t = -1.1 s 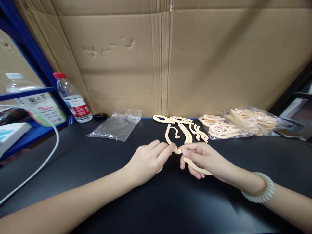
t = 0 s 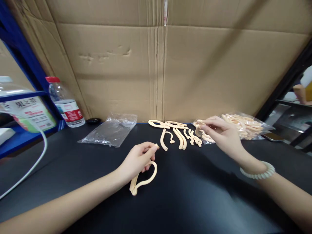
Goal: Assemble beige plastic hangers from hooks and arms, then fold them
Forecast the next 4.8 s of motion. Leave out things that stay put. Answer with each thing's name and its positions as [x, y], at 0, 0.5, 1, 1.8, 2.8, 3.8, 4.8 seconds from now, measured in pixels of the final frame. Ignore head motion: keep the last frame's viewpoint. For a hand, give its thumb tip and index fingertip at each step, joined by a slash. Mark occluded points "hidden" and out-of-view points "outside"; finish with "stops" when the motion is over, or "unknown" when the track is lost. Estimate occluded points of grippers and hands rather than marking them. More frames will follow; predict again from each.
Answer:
beige folding hanger (main arm): [139, 174] [147, 164] [152, 169] [152, 148] [147, 143] [157, 139] [151, 135]
beige hanger arm: [199, 129] [189, 134] [182, 136] stops
beige hanger hook: [153, 174] [161, 158] [168, 154] [176, 171] [184, 154] [182, 143] [166, 134]
left hand: [159, 146]/[160, 151] [149, 139]/[148, 142] [150, 141]/[149, 144] [171, 170]/[169, 171] [165, 163]/[165, 170] [158, 154]/[165, 145] [157, 160]/[161, 148]
right hand: [201, 125]/[198, 126] [197, 135]/[191, 137] [174, 187]/[164, 175] [174, 176]/[179, 173] [176, 158]/[176, 159] [179, 145]/[176, 143] [185, 137]/[181, 134]

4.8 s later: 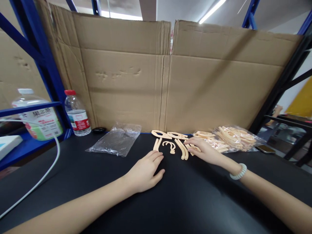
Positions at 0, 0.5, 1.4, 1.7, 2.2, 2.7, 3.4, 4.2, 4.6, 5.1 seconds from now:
second beige folding hanger (main arm): [161, 134] [161, 134] [161, 134] [161, 134] [161, 134] [161, 134] [161, 134] [163, 134] [162, 132] [162, 122]
left hand: [162, 170]/[166, 158] [163, 168]/[165, 157] [162, 169]/[166, 157] [162, 169]/[166, 157] [163, 170]/[166, 157] [164, 170]/[170, 161] [158, 143]/[161, 139] [159, 138]/[159, 134] [159, 133]/[159, 129] [154, 123]/[154, 124]
right hand: [187, 148]/[184, 145] [188, 158]/[185, 144] [183, 154]/[176, 145] [172, 158]/[166, 150] [174, 159]/[168, 155] [172, 174]/[166, 173] [173, 175]/[167, 175] [174, 175]/[167, 174] stops

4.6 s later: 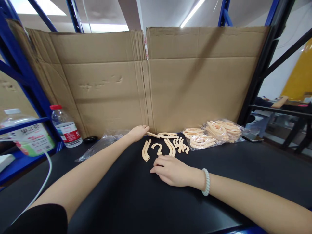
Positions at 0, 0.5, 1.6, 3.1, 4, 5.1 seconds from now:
second beige folding hanger (main arm): [152, 135] [148, 125] [155, 178] [154, 162] [150, 178] [147, 190]
small beige hanger clip: hidden hidden hidden [168, 140] [169, 154] [174, 164]
left hand: [149, 135]/[148, 132] [140, 127]/[141, 128] [156, 161]/[156, 165] [154, 165]/[155, 164] [160, 167]/[165, 168] [162, 173]/[159, 185]
right hand: [158, 174]/[152, 174] [158, 173]/[150, 174] [159, 166]/[158, 168] [164, 155]/[168, 153] [161, 162]/[161, 160] [164, 166]/[166, 176]

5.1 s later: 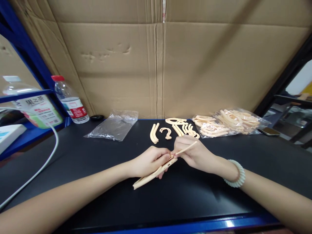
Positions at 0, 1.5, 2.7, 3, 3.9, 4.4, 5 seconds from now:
second beige folding hanger (main arm): [158, 170] [160, 159] [161, 151] stops
small beige hanger clip: [187, 148] [196, 131] hidden hidden hidden hidden hidden
small beige hanger clip: hidden hidden hidden [171, 158] [185, 127] hidden hidden
left hand: [174, 155]/[169, 166] [164, 144]/[168, 138] [164, 138]/[165, 140] [165, 137]/[169, 145] stops
right hand: [176, 149]/[177, 158] [197, 129]/[193, 128] [170, 159]/[171, 158] [173, 156]/[172, 159] [186, 128]/[186, 127] [178, 139]/[174, 143] [177, 142]/[171, 142]

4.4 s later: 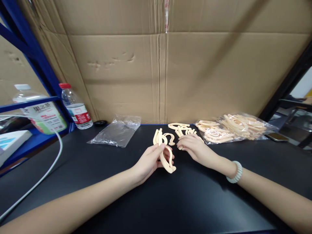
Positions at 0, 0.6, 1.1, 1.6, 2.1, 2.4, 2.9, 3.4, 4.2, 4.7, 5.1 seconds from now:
second beige folding hanger (main arm): [166, 158] [166, 157] [167, 159] [163, 158] [162, 144] [164, 147] [164, 159] [155, 167] [159, 161] [159, 158] [159, 159]
second beige hanger arm: hidden hidden hidden hidden [186, 152] [188, 161] [190, 178] [190, 174] [188, 137] [184, 136] [184, 136]
second beige hanger hook: hidden hidden hidden [178, 174] [164, 170] [162, 171] [160, 179] [159, 181] [170, 152] [168, 146] [174, 169]
left hand: [169, 142]/[172, 152] [168, 142]/[172, 152] [173, 149]/[171, 153] [171, 149]/[170, 143] [163, 146]/[164, 142] [164, 150]/[168, 144] [169, 158]/[171, 151] [168, 150]/[166, 158] [159, 135]/[159, 141] [158, 134]/[155, 137] [159, 136]/[155, 136]
right hand: [183, 146]/[178, 150] [181, 148]/[175, 148] [174, 168]/[173, 171] [179, 159]/[169, 151] [180, 142]/[176, 141] [179, 147]/[173, 151] [173, 161]/[174, 169] [179, 155]/[183, 166] [200, 138]/[189, 139] [179, 175]/[169, 161] [173, 176]/[172, 167]

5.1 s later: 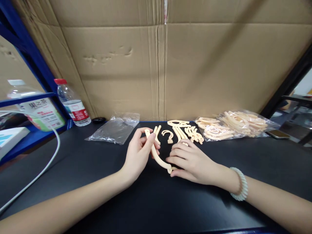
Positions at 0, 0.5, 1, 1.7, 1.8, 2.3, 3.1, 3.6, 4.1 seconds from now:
second beige folding hanger (main arm): [157, 156] [159, 147] [150, 143] [147, 148] [147, 148] [147, 139] [152, 136] [152, 132] [152, 132]
second beige hanger hook: [172, 166] [177, 151] [176, 156] [181, 160] [181, 160] [183, 155] [181, 145] [173, 138] [168, 136]
left hand: [157, 134]/[153, 133] [157, 137]/[153, 123] [170, 154]/[168, 156] [174, 164]/[167, 166] [174, 164]/[166, 167] [172, 160]/[166, 163] [146, 143]/[154, 145] [159, 150]/[164, 143] [158, 149]/[163, 146]
right hand: [171, 173]/[170, 165] [178, 155]/[176, 156] [177, 157]/[178, 159] [173, 167]/[177, 167] [172, 167]/[177, 167] [172, 161]/[176, 163] [177, 147]/[176, 147] [173, 140]/[169, 140] [183, 135]/[176, 128]

